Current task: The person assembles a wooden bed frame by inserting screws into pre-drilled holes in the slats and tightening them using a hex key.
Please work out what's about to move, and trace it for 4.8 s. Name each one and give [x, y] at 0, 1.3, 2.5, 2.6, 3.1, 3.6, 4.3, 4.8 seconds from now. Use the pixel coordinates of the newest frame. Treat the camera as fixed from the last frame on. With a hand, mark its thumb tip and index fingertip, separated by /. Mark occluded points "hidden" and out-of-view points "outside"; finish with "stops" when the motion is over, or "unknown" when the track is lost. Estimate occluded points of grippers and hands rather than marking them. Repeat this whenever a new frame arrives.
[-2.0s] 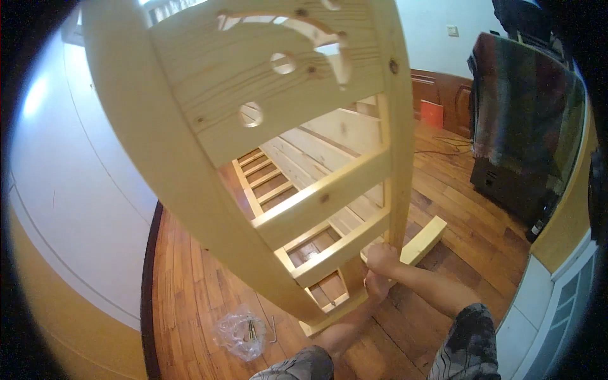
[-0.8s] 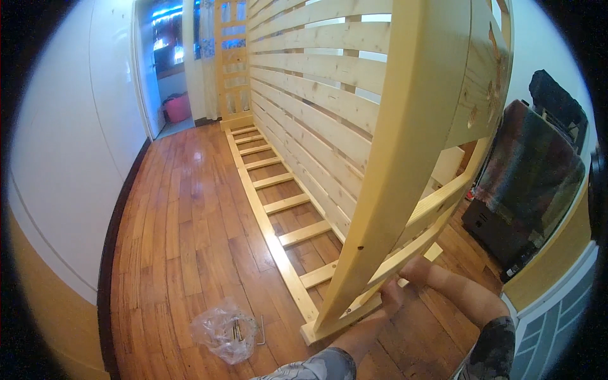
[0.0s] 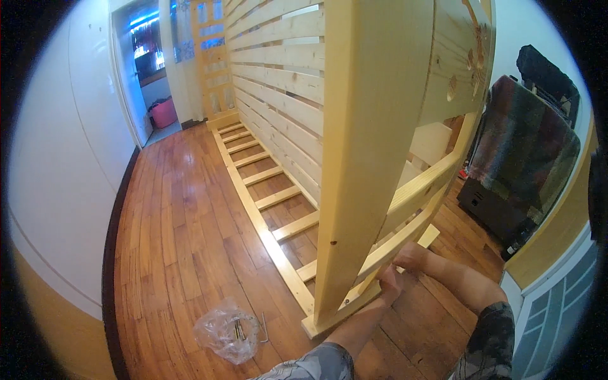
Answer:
left hand: [398, 262]/[394, 254] [394, 266]/[394, 255] [398, 268]/[397, 259] [397, 267]/[393, 259] [391, 267]/[385, 260] [397, 272]/[391, 264] [409, 267]/[406, 260] [405, 264]/[406, 258]

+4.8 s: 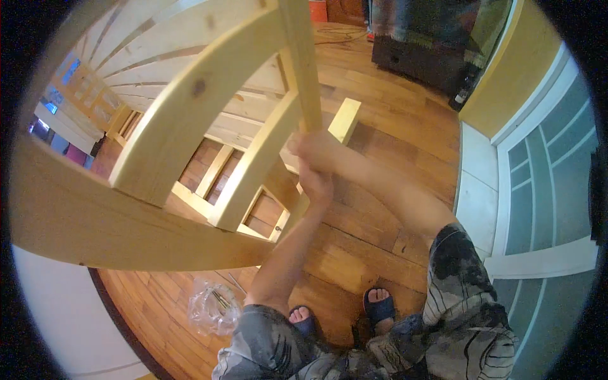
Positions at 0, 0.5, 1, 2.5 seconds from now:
left hand: [316, 162]/[315, 155] [318, 241]/[310, 228] [313, 256]/[297, 233] [263, 212]/[266, 207]
right hand: [302, 157]/[305, 156] [307, 224]/[304, 217] [283, 224]/[275, 217] [255, 216]/[256, 217]

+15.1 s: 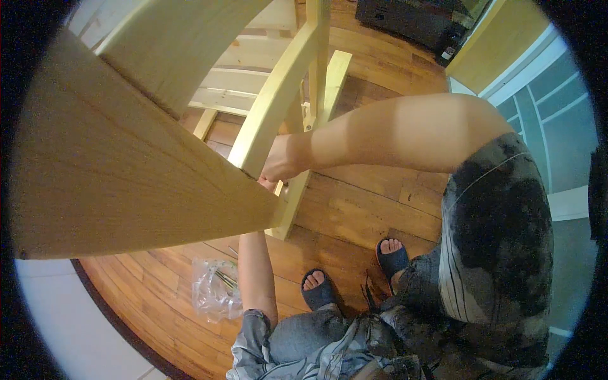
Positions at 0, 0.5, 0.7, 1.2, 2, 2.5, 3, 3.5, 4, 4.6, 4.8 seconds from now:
right hand: [279, 172]/[278, 172] [287, 177]/[285, 170] [281, 178]/[280, 172] [280, 183]/[285, 182] [285, 175]/[284, 174] [288, 174]/[284, 176] [283, 182]/[280, 184] [285, 183]/[279, 180] [278, 179]/[272, 177] [374, 169]/[376, 169] [371, 179]/[375, 179]

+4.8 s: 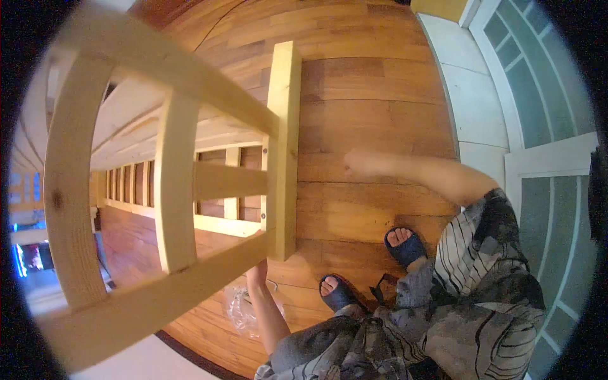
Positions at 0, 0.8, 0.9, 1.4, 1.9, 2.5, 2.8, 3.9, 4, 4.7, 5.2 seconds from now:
clear plastic bag: [244, 309] [244, 309] [244, 309] [260, 313] [254, 313] [275, 293] [276, 293] [283, 287] stops
bunch of long brass screws: [251, 303] [251, 303] [251, 303] [256, 302] hidden hidden hidden [298, 233] [304, 225] [301, 178] [331, 149]
L-shaped metal hex key: hidden [325, 246] [310, 258] [284, 263] [284, 263] hidden hidden hidden hidden hidden hidden
single long brass screw: hidden hidden hidden hidden hidden hidden hidden hidden hidden [313, 127] [297, 122]
left hand: [256, 244]/[261, 232] [288, 292]/[288, 289] [278, 302]/[277, 302] [272, 301]/[267, 307] [256, 299]/[249, 302] [255, 300]/[260, 289] [260, 308]/[261, 302] [299, 231]/[308, 233] [304, 224]/[313, 225] [303, 187]/[307, 186] [334, 164]/[338, 164]
right hand: [351, 174]/[357, 170] [335, 237]/[339, 234] [319, 252]/[322, 249] [351, 236]/[355, 235] [352, 234]/[354, 234] [292, 300]/[275, 291] [282, 279]/[280, 274] [300, 228]/[301, 240] [303, 220]/[305, 226] [313, 130]/[314, 132] [306, 128]/[304, 129]

